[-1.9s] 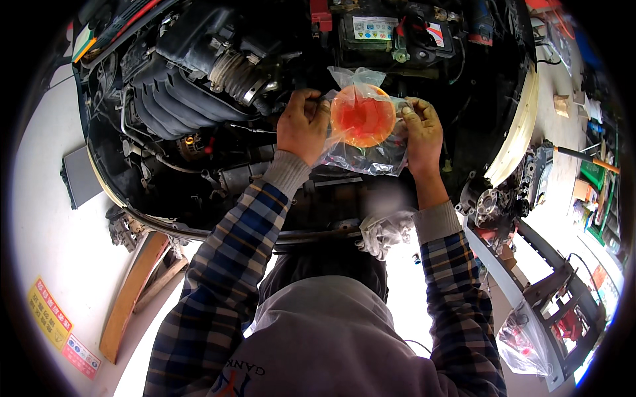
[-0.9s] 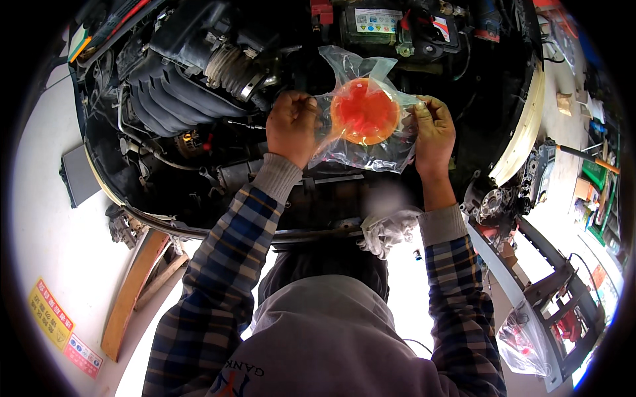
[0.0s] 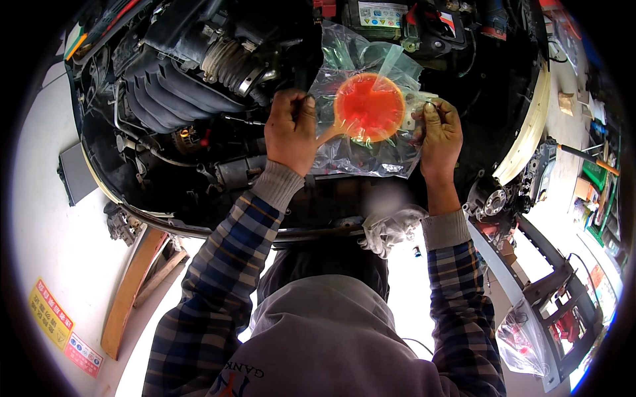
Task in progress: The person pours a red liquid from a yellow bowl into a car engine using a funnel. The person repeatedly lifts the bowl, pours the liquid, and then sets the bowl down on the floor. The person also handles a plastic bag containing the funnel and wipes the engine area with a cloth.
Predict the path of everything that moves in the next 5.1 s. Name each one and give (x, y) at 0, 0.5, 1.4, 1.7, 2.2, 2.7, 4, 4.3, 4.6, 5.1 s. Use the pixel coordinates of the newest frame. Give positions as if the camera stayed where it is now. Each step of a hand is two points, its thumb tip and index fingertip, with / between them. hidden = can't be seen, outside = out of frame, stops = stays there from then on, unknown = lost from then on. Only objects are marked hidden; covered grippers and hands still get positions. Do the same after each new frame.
clear plastic bag: (368, 105) (368, 107) (367, 110) (368, 108) (363, 109) (350, 116) (337, 128) (352, 114) (353, 114) (329, 133)
left hand: (310, 100)/(305, 100) (313, 104)/(309, 99) (319, 108)/(315, 104) (318, 107)/(313, 101) (310, 106)/(314, 100) (298, 109)/(306, 101) (280, 119)/(299, 111) unknown
right hand: (431, 106)/(426, 102) (428, 107)/(423, 104) (424, 108)/(418, 101) (424, 108)/(418, 100) (423, 110)/(417, 103) (408, 127)/(403, 116) (380, 173)/(389, 147) (381, 168)/(392, 143) (382, 165)/(393, 142) (386, 166)/(397, 143)

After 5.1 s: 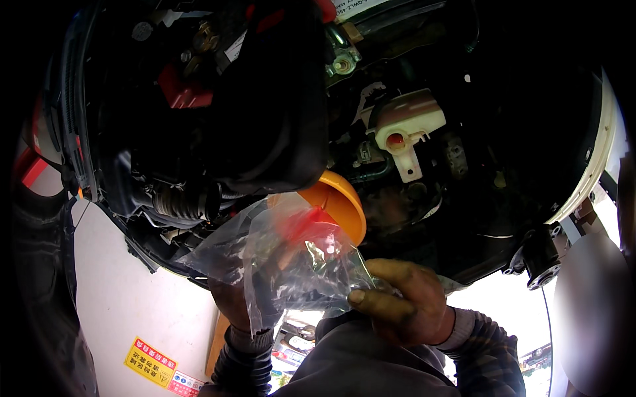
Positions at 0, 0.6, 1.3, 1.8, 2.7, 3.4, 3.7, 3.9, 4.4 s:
clear plastic bag: (290, 256) (321, 236) (318, 210) (316, 213) (329, 203) (337, 189) stops
left hand: (226, 270)/(244, 235) (255, 232)/(259, 220) (263, 219)/(263, 204) (276, 215)/(270, 190) (268, 189)/(258, 186) (274, 192)/(267, 180) (265, 191)/(266, 185) (260, 189)/(263, 188) (257, 188)/(262, 188)
right hand: (353, 299)/(351, 286) (414, 238)/(406, 219) (412, 200)/(411, 183) (358, 212)/(379, 173) (387, 170)/(399, 159) (417, 142)/(419, 134) (421, 146)/(426, 139) (424, 147)/(431, 140) (432, 146)/(435, 139)

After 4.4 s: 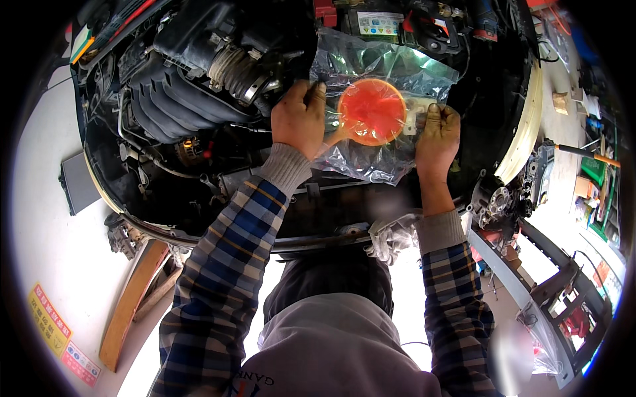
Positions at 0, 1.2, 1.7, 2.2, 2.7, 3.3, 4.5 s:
yellow plastic bowl: hidden hidden hidden hidden (457, 215) (436, 189) (496, 263)
left hand: (323, 87)/(315, 95) (328, 90)/(322, 90) (335, 98)/(327, 86) (283, 155)/(274, 136) (297, 215)/(293, 204) (229, 177)/(219, 164) (278, 203)/(268, 194)
right hand: (434, 106)/(433, 108) (427, 105)/(428, 106) (418, 109)/(430, 102) (460, 175)/(478, 159) (426, 291)/(424, 287) (424, 217)/(417, 220) (477, 300)/(475, 290)

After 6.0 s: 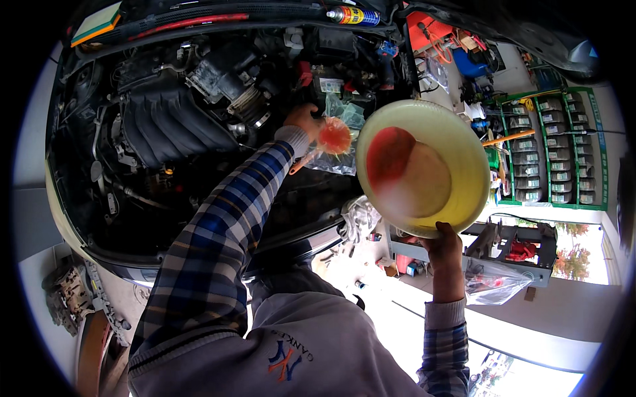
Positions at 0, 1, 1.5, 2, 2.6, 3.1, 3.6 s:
left hand: (323, 120)/(316, 109) (316, 122)/(314, 117) (318, 125)/(317, 121) stops
right hand: (438, 225)/(434, 221) (422, 220)/(435, 210) (440, 213)/(436, 210) (444, 208)/(439, 205) (445, 204)/(442, 199) stops

